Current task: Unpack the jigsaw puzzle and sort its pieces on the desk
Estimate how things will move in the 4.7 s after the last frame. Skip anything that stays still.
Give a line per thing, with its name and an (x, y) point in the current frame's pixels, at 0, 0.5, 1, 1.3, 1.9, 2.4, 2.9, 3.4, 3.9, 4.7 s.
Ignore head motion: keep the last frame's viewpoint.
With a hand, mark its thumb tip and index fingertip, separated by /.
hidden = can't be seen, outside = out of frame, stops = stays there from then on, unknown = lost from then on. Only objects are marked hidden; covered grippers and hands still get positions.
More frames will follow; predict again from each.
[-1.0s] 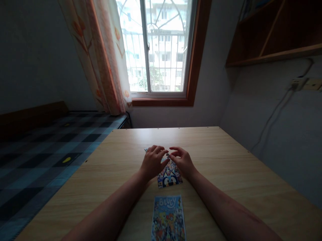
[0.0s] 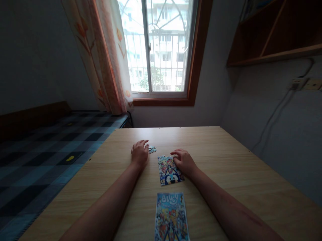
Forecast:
small jigsaw piece: hidden hidden hidden hidden (165, 159) (165, 158) (164, 157) (160, 148) (149, 147) hidden
left hand: (147, 144)/(148, 141) (165, 159)/(166, 157) (166, 161)/(165, 158) (165, 161)/(165, 158) (163, 160)/(166, 159) (163, 160)/(165, 158) (163, 157)/(163, 157) (160, 148)/(159, 148) (149, 147)/(150, 145) (148, 148)/(149, 149)
right hand: (175, 158)/(170, 155) (173, 163)/(171, 158) (172, 164)/(169, 160) (170, 163)/(168, 160) (172, 161)/(171, 161) (173, 156)/(173, 156) (173, 160)/(170, 159) stops

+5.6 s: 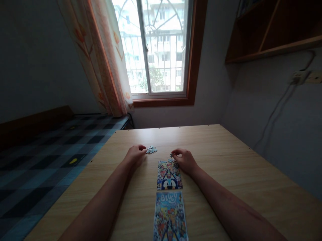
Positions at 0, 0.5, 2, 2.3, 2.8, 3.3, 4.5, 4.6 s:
small jigsaw piece: (171, 155) (171, 154) (157, 149) (156, 151) hidden hidden hidden hidden
left hand: (146, 151)/(146, 150) (146, 153)/(146, 153) (154, 150)/(156, 151) (155, 151)/(156, 152) (144, 148)/(147, 147) (147, 151)/(149, 153) (161, 165)/(160, 164) (161, 166)/(160, 164)
right hand: (173, 155)/(171, 155) (173, 154)/(171, 153) (157, 145)/(158, 151) (156, 149)/(158, 151) (156, 148)/(157, 150) (164, 137)/(162, 142) (171, 160)/(169, 160) (171, 159)/(170, 158)

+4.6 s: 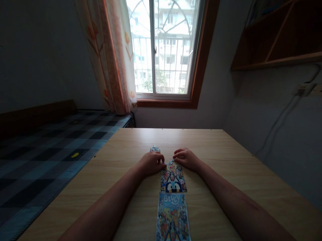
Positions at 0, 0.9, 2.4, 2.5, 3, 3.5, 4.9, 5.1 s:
small jigsaw piece: (172, 162) (172, 156) (172, 155) (172, 157) (156, 148) hidden hidden hidden
left hand: (164, 166)/(164, 165) (170, 158)/(170, 153) (169, 159)/(171, 152) (171, 159)/(172, 154) (157, 148)/(157, 146) (147, 145)/(148, 143) (164, 156)/(165, 158) (164, 156)/(165, 158)
right hand: (174, 160)/(173, 159) (173, 155)/(172, 154) (174, 155)/(173, 151) (173, 156)/(172, 152) (172, 157)/(170, 154) (171, 163)/(169, 161) (178, 158)/(178, 158) (178, 159)/(178, 158)

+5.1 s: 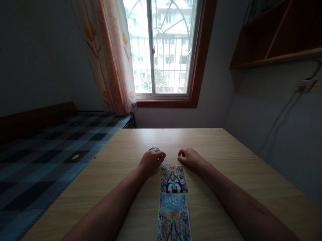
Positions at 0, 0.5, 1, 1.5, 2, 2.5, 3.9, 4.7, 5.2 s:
small jigsaw piece: hidden hidden (179, 158) (170, 157) (149, 144) hidden hidden hidden hidden
left hand: (164, 156)/(165, 158) (163, 156)/(165, 158) (164, 156)/(166, 157) (170, 159)/(170, 156) (150, 145)/(149, 143) (154, 148)/(156, 147) (168, 165)/(169, 162) stops
right hand: (178, 159)/(178, 158) (179, 159)/(180, 158) (178, 158)/(178, 158) (171, 157)/(172, 157) (181, 149)/(178, 148) (177, 156)/(173, 154) (171, 168)/(170, 163) (172, 170)/(170, 163) (174, 165)/(170, 161)

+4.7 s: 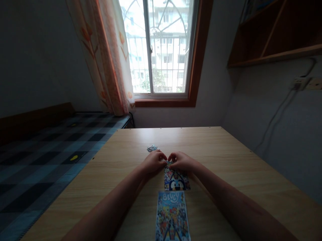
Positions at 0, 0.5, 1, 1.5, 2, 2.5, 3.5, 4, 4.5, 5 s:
small jigsaw piece: hidden (166, 162) (164, 156) (150, 149) hidden hidden hidden hidden hidden hidden
small jigsaw piece: hidden (170, 161) (168, 156) (176, 147) (173, 146) (169, 154) hidden hidden hidden hidden
left hand: (167, 163)/(167, 161) (166, 162)/(166, 162) (164, 155)/(164, 154) (149, 148)/(150, 148) (162, 151)/(164, 147) (167, 156)/(169, 153) (139, 148)/(145, 143) (168, 170)/(163, 165) (166, 162)/(163, 162) (168, 169)/(164, 165)
right hand: (170, 168)/(168, 162) (173, 164)/(168, 160) (171, 156)/(167, 154) (178, 147)/(178, 146) (175, 147)/(176, 141) (170, 155)/(169, 146) (180, 150)/(178, 151) (181, 148)/(179, 149) (179, 157)/(177, 155) (181, 168)/(181, 166)

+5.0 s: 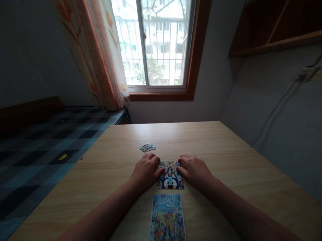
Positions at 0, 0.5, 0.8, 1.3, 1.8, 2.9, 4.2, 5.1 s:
small jigsaw piece: hidden (162, 164) (162, 165) (157, 158) hidden (159, 155) hidden hidden
small jigsaw piece: hidden (178, 163) (178, 163) (180, 159) (180, 157) (170, 155) hidden hidden
left hand: (164, 169)/(160, 165) (160, 165)/(160, 165) (159, 165)/(160, 167) (153, 160)/(155, 161) (155, 160)/(155, 163) (161, 162)/(163, 160) (156, 160)/(155, 157) (161, 164)/(160, 162)
right hand: (178, 168)/(178, 165) (180, 165)/(180, 165) (180, 163)/(179, 164) (183, 158)/(179, 157) (184, 159)/(180, 161) (180, 152)/(175, 152) (182, 153)/(177, 160) (174, 166)/(171, 161)

